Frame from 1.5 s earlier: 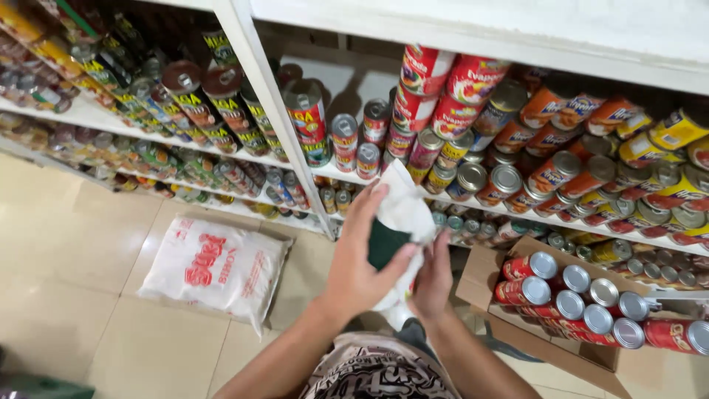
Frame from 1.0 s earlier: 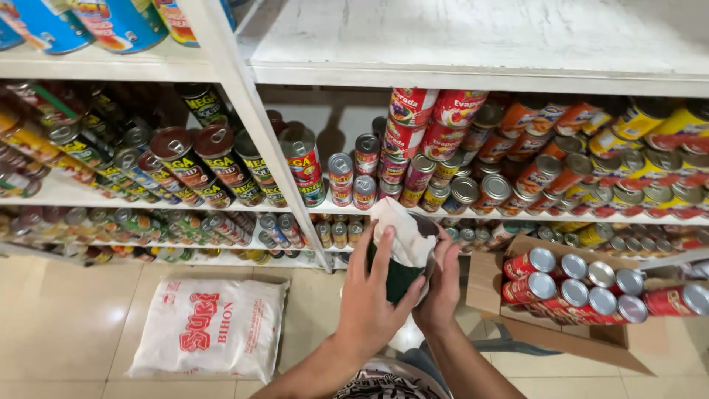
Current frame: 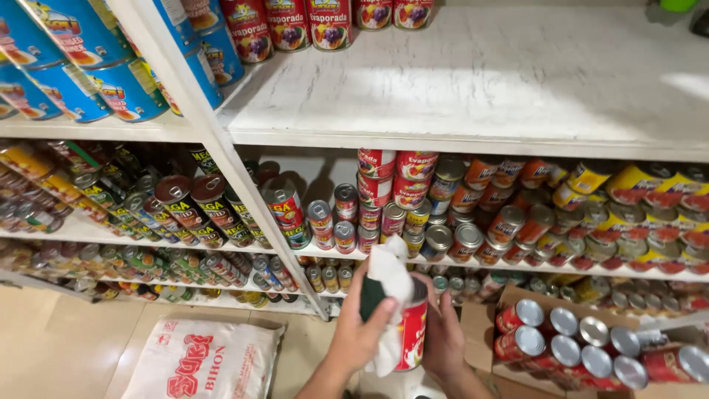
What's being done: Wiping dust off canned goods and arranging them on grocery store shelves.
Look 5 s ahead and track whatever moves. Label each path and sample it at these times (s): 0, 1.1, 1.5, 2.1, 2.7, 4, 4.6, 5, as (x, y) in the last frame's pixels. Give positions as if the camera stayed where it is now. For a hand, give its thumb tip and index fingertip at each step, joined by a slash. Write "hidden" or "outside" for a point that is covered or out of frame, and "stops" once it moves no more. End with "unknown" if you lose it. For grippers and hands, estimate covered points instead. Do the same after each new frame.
white cloth with green scouring pad: (383, 297) (423, 299) (383, 314) (343, 318) (311, 366) outside (403, 285) (416, 251)
red evaporated milk can: (409, 324) (436, 314) (409, 303) (376, 324) (351, 368) outside (428, 275) (439, 263)
left hand: (392, 306)/(374, 261) (443, 317)/(416, 271) (387, 317)/(371, 277) (333, 325)/(334, 286) (295, 383)/(311, 326) outside/(463, 381) (411, 293)/(394, 246) (411, 255)/(405, 226)
right hand: (445, 292)/(405, 274) (454, 292)/(425, 271) (420, 301)/(412, 270) (359, 329)/(384, 280) outside/(356, 326) outside/(511, 364) (424, 271)/(429, 254) (457, 258)/(446, 247)

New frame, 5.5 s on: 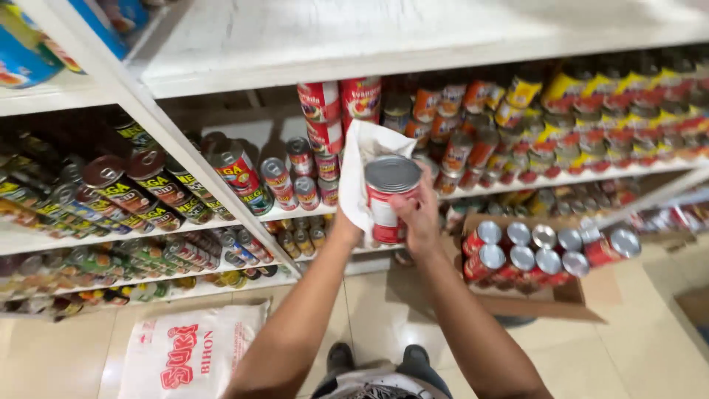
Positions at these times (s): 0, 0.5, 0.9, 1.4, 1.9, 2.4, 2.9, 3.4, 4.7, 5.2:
white cloth with green scouring pad: (359, 172) (403, 193) (412, 208) (337, 197) (298, 189) (293, 185) (302, 190) (344, 194) (368, 184) (321, 192)
red evaporated milk can: (391, 198) (427, 193) (423, 184) (370, 195) (329, 227) (331, 226) (339, 230) (370, 198) (385, 185) (348, 189)
left hand: (381, 190)/(364, 156) (412, 200)/(381, 160) (428, 221)/(387, 183) (337, 195)/(325, 170) (302, 189)/(301, 164) (310, 180)/(299, 175) (309, 183)/(303, 178) (353, 206)/(333, 161) (382, 187)/(347, 156) (323, 172)/(308, 153)
right hand: (390, 198)/(399, 162) (445, 169)/(422, 159) (441, 171)/(420, 173) (353, 194)/(374, 160) (339, 208)/(335, 185) (331, 202)/(329, 178) (341, 201)/(335, 193) (370, 169)/(355, 173) (395, 137)/(368, 150) (344, 170)/(344, 150)

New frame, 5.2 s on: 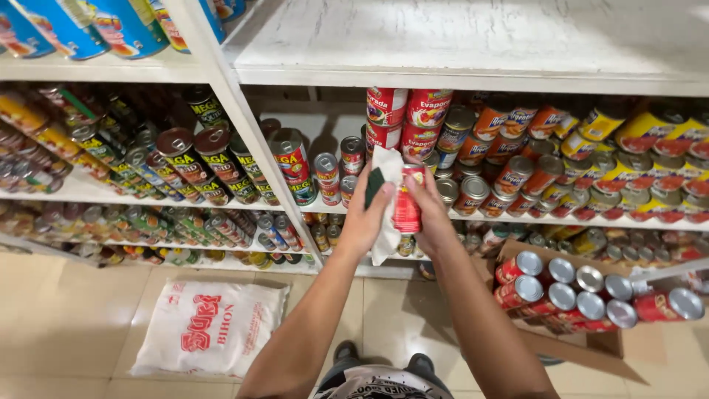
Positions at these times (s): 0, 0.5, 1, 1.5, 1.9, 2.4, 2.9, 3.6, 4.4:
white cloth with green scouring pad: (383, 197) (372, 181) (365, 179) (401, 206) (417, 203) (426, 195) (402, 195) (328, 199) (295, 139)
red evaporated milk can: (409, 199) (383, 207) (390, 159) (439, 162) (459, 158) (470, 164) (444, 179) (371, 181) (329, 118)
left hand: (392, 179)/(376, 156) (383, 180)/(362, 139) (354, 149)/(373, 152) (397, 155)/(420, 156) (426, 168)/(409, 175) (428, 165)/(424, 168) (396, 180)/(400, 176) (330, 225)/(310, 213) (317, 144)/(288, 130)
right hand: (410, 180)/(411, 159) (403, 177)/(389, 162) (375, 172)/(413, 154) (422, 200)/(448, 167) (439, 184)/(468, 159) (441, 190)/(478, 170) (468, 184)/(463, 158) (412, 192)/(397, 169) (329, 147)/(374, 90)

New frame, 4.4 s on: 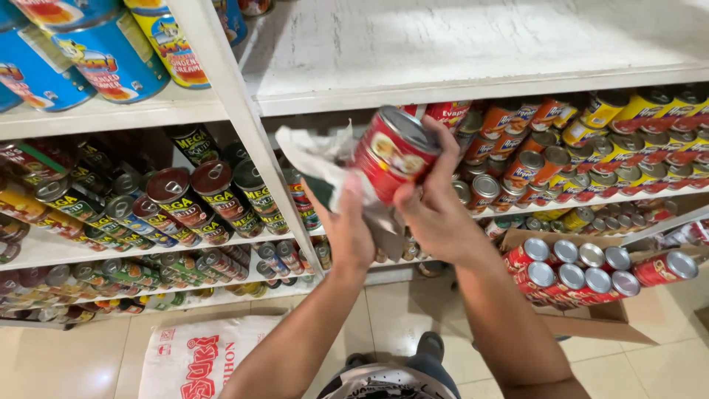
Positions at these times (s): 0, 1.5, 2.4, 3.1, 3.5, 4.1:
white cloth with green scouring pad: (327, 172) outside outside (594, 270) (571, 278) (536, 276)
red evaporated milk can: (393, 154) outside outside hidden hidden hidden
red evaporated milk can: (666, 268) (666, 268) (666, 268) (666, 268) (666, 268) outside
left hand: (359, 176)/(312, 162) outside outside (597, 285)/(596, 252) (578, 290)/(571, 267) (542, 291)/(534, 274)
right hand: (398, 184)/(424, 115) outside (416, 19)/outside (589, 341)/(589, 331) (618, 296)/(641, 303) (643, 278)/(686, 286)

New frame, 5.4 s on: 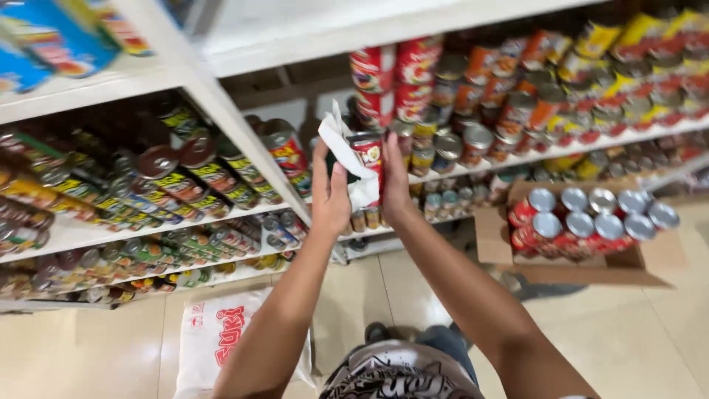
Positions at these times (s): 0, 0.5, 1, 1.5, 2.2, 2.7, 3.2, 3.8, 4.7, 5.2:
white cloth with green scouring pad: (348, 157) (373, 149) (473, 132) (495, 153) (416, 156) (412, 162) (425, 182) (507, 154) (443, 196) (399, 193)
red evaporated milk can: (368, 164) (401, 162) (535, 140) (556, 122) (469, 143) (438, 156) (463, 156) (582, 131) (518, 156) (465, 181)
left hand: (345, 167)/(337, 137) (374, 148)/(353, 113) (485, 146)/(455, 107) (507, 156)/(475, 128) (418, 131)/(418, 123) (427, 172)/(413, 154) (440, 170)/(445, 154) (524, 160)/(514, 122) (454, 178)/(457, 171) (410, 178)/(417, 172)
right hand: (394, 124)/(375, 123) (434, 128)/(398, 126) (518, 114)/(465, 109) (534, 107)/(480, 111) (424, 167)/(433, 116) (397, 185)/(408, 134) (419, 187)/(429, 138) (482, 172)/(495, 114) (451, 201)/(460, 141) (416, 216)/(435, 158)

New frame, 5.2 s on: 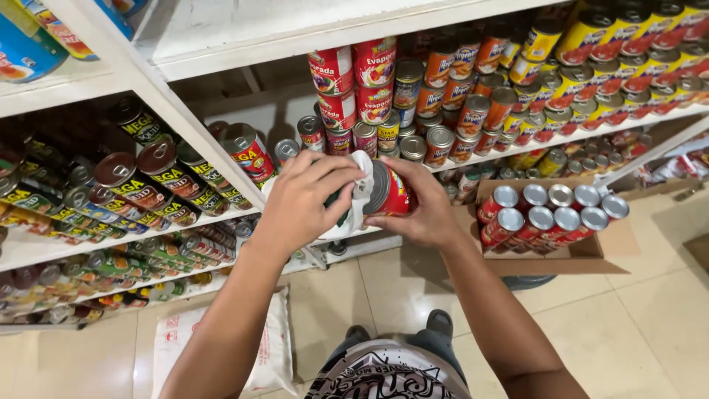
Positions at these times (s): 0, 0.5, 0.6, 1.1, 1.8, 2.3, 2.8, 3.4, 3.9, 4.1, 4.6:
white cloth with green scouring pad: (343, 199) (372, 185) (373, 178) (396, 173) (397, 187) (391, 176) (380, 170) (365, 164) (387, 173) (380, 177) (318, 236)
red evaporated milk can: (387, 188) (401, 201) (405, 201) (430, 169) (420, 183) (411, 171) (397, 209) (390, 211) (397, 165) (388, 158) hidden
left hand: (354, 184)/(361, 178) (371, 171)/(381, 150) (360, 164)/(370, 138) (377, 163)/(375, 138) (390, 194)/(381, 154) (411, 192)/(379, 150) (388, 172)/(365, 134) (370, 157)/(335, 123) (397, 173)/(358, 139) (398, 187)/(349, 157) (344, 241)/(283, 224)
right hand: (367, 222)/(382, 164) (372, 229)/(387, 174) (376, 226)/(391, 167) (431, 181)/(429, 138) (436, 188)/(416, 141) (422, 170)/(409, 149) (406, 176)/(385, 170) (398, 165)/(381, 152) (410, 140)/(375, 150) (396, 140)/(364, 154) (326, 190)/(301, 202)

